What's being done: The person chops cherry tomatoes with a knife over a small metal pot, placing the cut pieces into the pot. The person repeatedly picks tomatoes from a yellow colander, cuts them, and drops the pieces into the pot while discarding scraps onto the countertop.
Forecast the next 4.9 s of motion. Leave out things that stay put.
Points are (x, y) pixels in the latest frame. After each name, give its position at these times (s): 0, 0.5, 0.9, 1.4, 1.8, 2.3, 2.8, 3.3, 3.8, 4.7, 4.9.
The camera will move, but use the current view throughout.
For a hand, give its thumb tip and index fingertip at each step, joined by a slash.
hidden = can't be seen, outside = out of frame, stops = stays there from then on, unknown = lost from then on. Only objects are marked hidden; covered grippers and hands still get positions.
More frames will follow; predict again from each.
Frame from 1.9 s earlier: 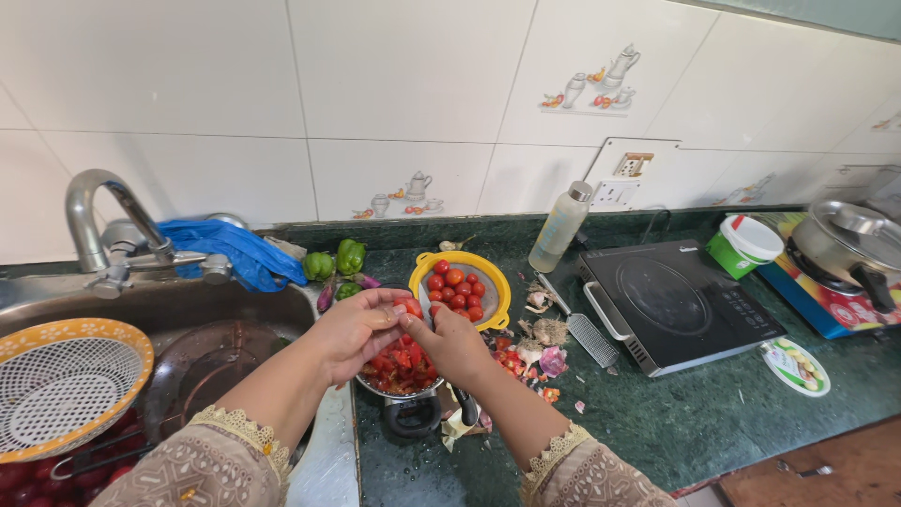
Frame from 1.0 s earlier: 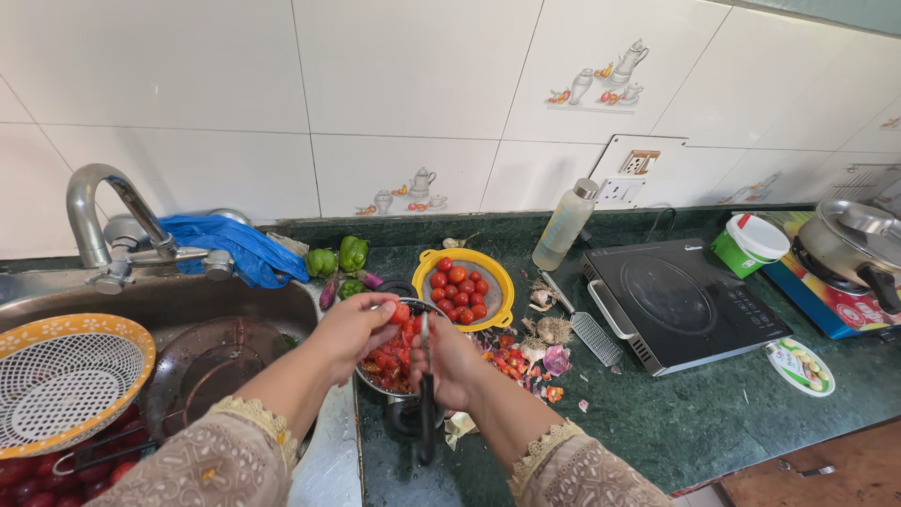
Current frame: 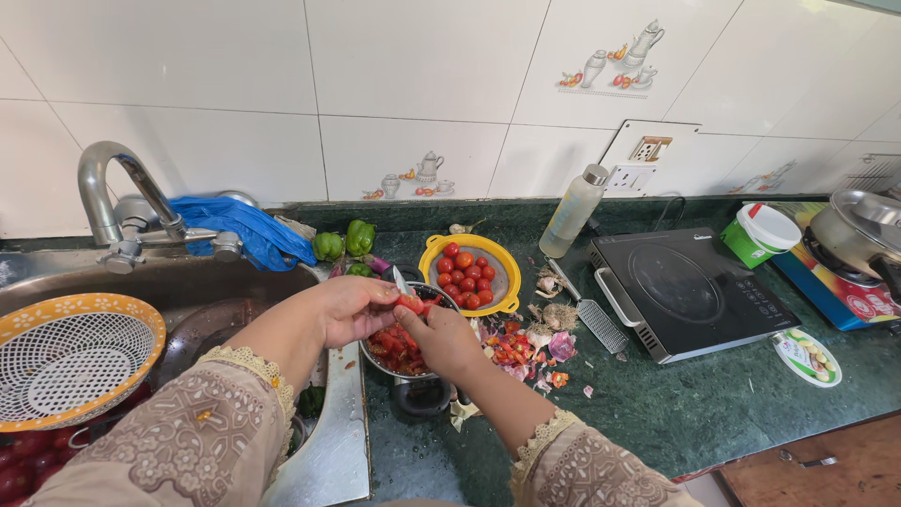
black-handled knife: (418, 310) (411, 321) (428, 313) (413, 326) (420, 310) (414, 318) (434, 298) (471, 264) (466, 268) (447, 284) (480, 258)
left hand: (401, 292)/(405, 288) (396, 283)/(399, 280) (402, 304)/(408, 304) (403, 295)/(407, 297) (394, 309)/(403, 305) (390, 318)/(402, 306) (384, 311)/(394, 298) (405, 283)/(408, 286) (413, 292)/(411, 292) (417, 247)/(428, 284) (416, 246)/(419, 264)
right hand: (395, 306)/(412, 333) (396, 316)/(413, 352) (393, 329)/(419, 326) (398, 322)/(418, 357) (393, 329)/(418, 328) (397, 319)/(415, 339) (428, 333)/(440, 318) (466, 281)/(465, 264) (456, 277)/(464, 260) (419, 292)/(422, 276) (467, 265)/(450, 261)

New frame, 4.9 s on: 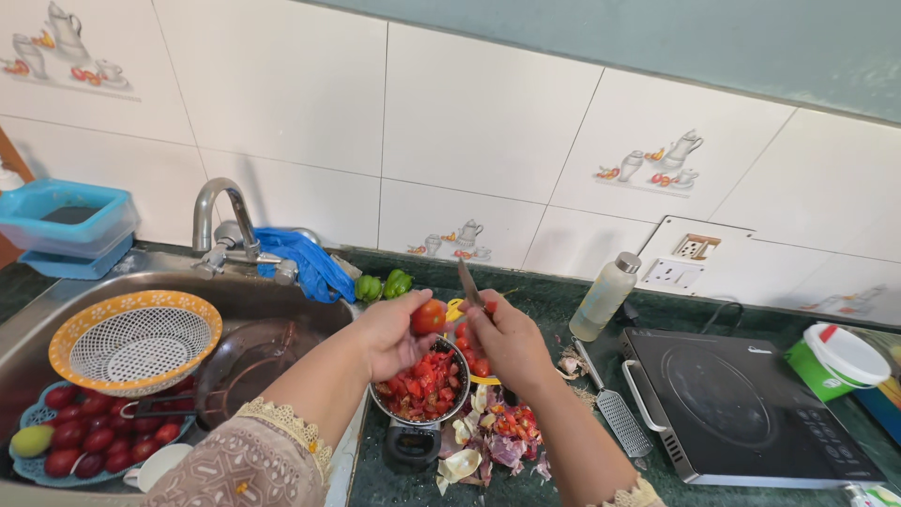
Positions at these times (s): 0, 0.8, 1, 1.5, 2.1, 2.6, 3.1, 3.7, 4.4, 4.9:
black-handled knife: (483, 311) (485, 339) (475, 345) (480, 347) hidden hidden (529, 394) (468, 358) (424, 368) (437, 362)
small red tomato: (429, 317) (404, 298) (409, 301) (416, 297) (421, 302) (435, 317) (424, 339) (433, 343) (413, 336) (419, 350)
left hand: (430, 291)/(433, 309) (417, 275)/(427, 291) (421, 280)/(432, 296) (428, 267)/(421, 312) (430, 274)/(424, 317) (428, 296)/(436, 332) (427, 317)/(425, 338) (430, 325)/(435, 333) (420, 341)/(418, 324) (413, 329)/(419, 340)
right hand: (469, 314)/(457, 310) (410, 318)/(452, 338) (400, 320)/(443, 348) (417, 311)/(443, 343) (423, 311)/(434, 350) (428, 328)/(444, 370) (512, 399)/(521, 410) (444, 343)/(455, 357) (419, 340)/(413, 386) (394, 362)/(431, 368)

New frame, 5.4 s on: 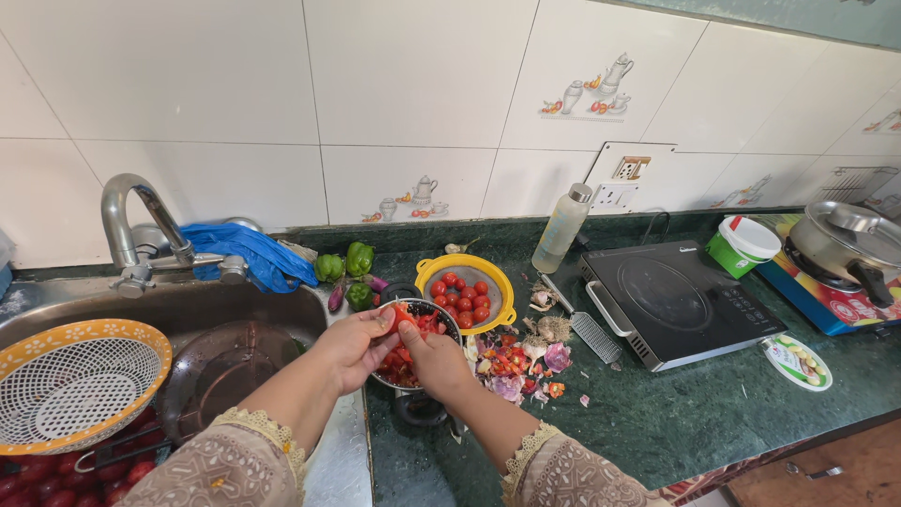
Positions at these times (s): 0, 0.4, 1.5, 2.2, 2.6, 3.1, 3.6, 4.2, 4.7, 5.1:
black-handled knife: (434, 369) (425, 367) (433, 370) (475, 317) (486, 305) (484, 318) (501, 342) (528, 327) (476, 359) (469, 338)
small red tomato: hidden hidden hidden hidden hidden (451, 309) (430, 306) (430, 307) (430, 288) (425, 302)
left hand: (393, 307)/(394, 311) (397, 318)/(389, 311) (393, 332)/(399, 330) (398, 331)/(387, 310) (397, 326)/(391, 314) (435, 303)/(434, 297) (427, 296)/(425, 286) (429, 290)/(442, 284) (428, 282)/(434, 263) (424, 286)/(427, 286)
right hand: (400, 323)/(409, 366) (408, 316)/(407, 359) (410, 324)/(416, 364) (471, 337)/(472, 331) (479, 321)/(488, 319) (456, 284)/(451, 319) (486, 328)/(462, 323) (448, 323)/(490, 341) (434, 293)/(447, 342) (429, 318)/(451, 339)

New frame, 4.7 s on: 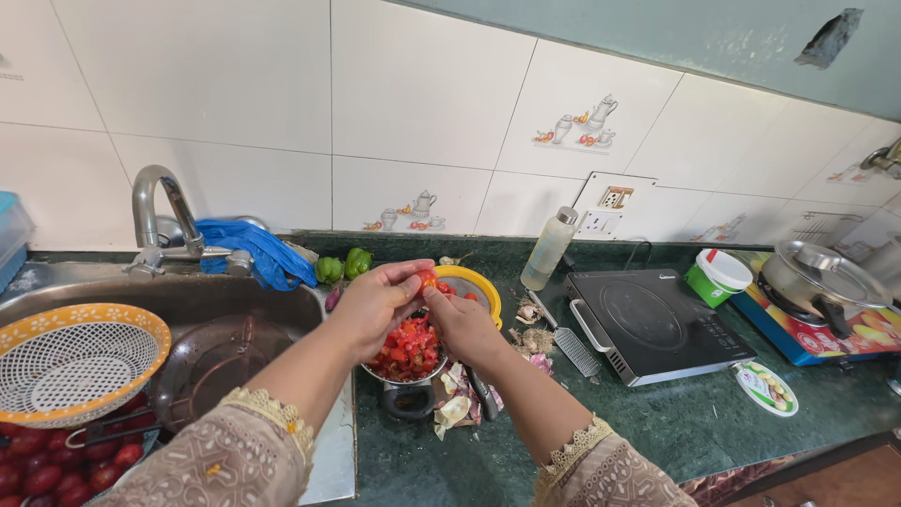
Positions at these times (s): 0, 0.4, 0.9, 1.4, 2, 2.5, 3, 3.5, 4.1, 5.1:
black-handled knife: (463, 349) (459, 329) hidden hidden hidden (550, 327) (551, 325) (441, 315) (425, 345) (416, 332)
small red tomato: (425, 282) (420, 296) (435, 297) (424, 305) (439, 324) (422, 316) (412, 319) (409, 308) (395, 316) (400, 330)
left hand: (424, 275)/(431, 260) (420, 280)/(422, 282) (429, 284)/(438, 287) (418, 288)/(420, 296) (448, 307)/(444, 313) (423, 312)/(422, 308) (409, 309)/(411, 309) (408, 290)/(406, 307) (393, 301)/(392, 309) (393, 313)/(392, 321)
right hand: (429, 287)/(438, 333) (423, 307)/(442, 330) (434, 301)/(449, 330) (442, 313)/(463, 329) (452, 308)/(470, 328) (524, 341)/(528, 344) (508, 322)/(525, 352) (413, 306)/(433, 305) (408, 326)/(417, 356) (389, 332)/(416, 344)

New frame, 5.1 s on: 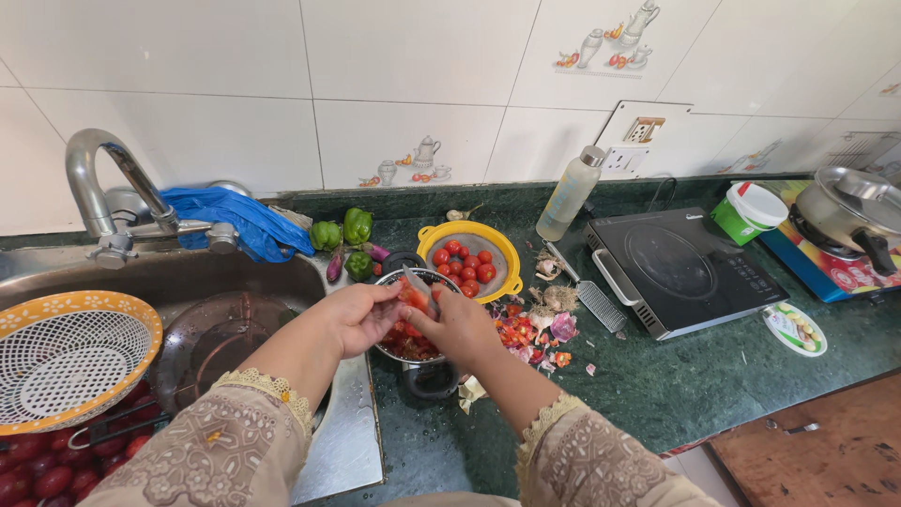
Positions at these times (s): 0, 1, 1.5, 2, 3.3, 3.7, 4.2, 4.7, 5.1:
black-handled knife: (432, 308) (439, 279) (459, 270) (472, 274) (455, 293) (506, 290) (489, 300) (482, 299) (503, 296)
small red tomato: hidden hidden hidden (446, 266) (399, 263) (410, 263) (418, 251) (415, 255) (414, 273)
left hand: (402, 282)/(401, 289) (397, 289)/(393, 281) (393, 296)/(394, 295) (406, 284)/(403, 286) (395, 250)/(396, 245) (410, 248)/(411, 244) (414, 241)/(416, 232) (416, 249)/(412, 241) (416, 257)/(415, 259)
right hand: (402, 311)/(432, 320) (440, 304)/(442, 290) (469, 295)/(469, 287) (450, 275)/(455, 260) (447, 300)/(446, 295) (433, 274)/(473, 290) (423, 265)/(448, 292) (421, 270)/(443, 303) (432, 277)/(465, 299)

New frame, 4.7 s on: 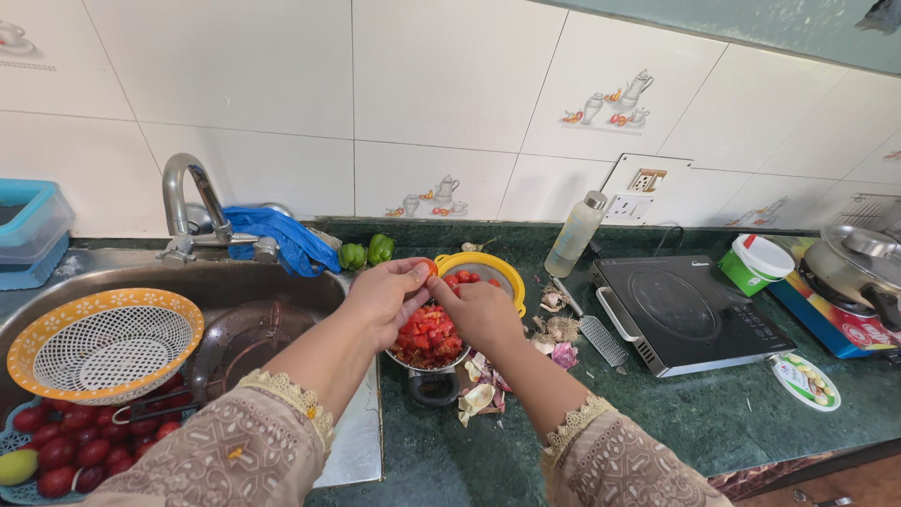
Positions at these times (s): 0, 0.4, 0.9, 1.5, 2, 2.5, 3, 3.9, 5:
black-handled knife: (481, 310) (499, 307) hidden hidden (574, 360) (468, 327) (434, 364) (448, 339) (439, 322)
small red tomato: (427, 270) (423, 284) (433, 282) (436, 286) (417, 301) (426, 303) (412, 316) (421, 319) (420, 327)
left hand: (427, 264)/(425, 259) (426, 268)/(425, 273) (434, 271)/(435, 268) (426, 287)/(429, 281) (419, 299)/(415, 292) (424, 294)/(424, 296) (404, 315)/(403, 308) (420, 310)/(418, 319) (410, 327)/(415, 320)
right hand: (429, 278)/(447, 313) (437, 283)/(466, 309) (440, 288)/(449, 328) (428, 286)/(451, 318) (533, 315)/(546, 349) (450, 308)/(445, 314) (410, 314)/(419, 353) (412, 314)/(434, 324) (415, 320)/(438, 329)

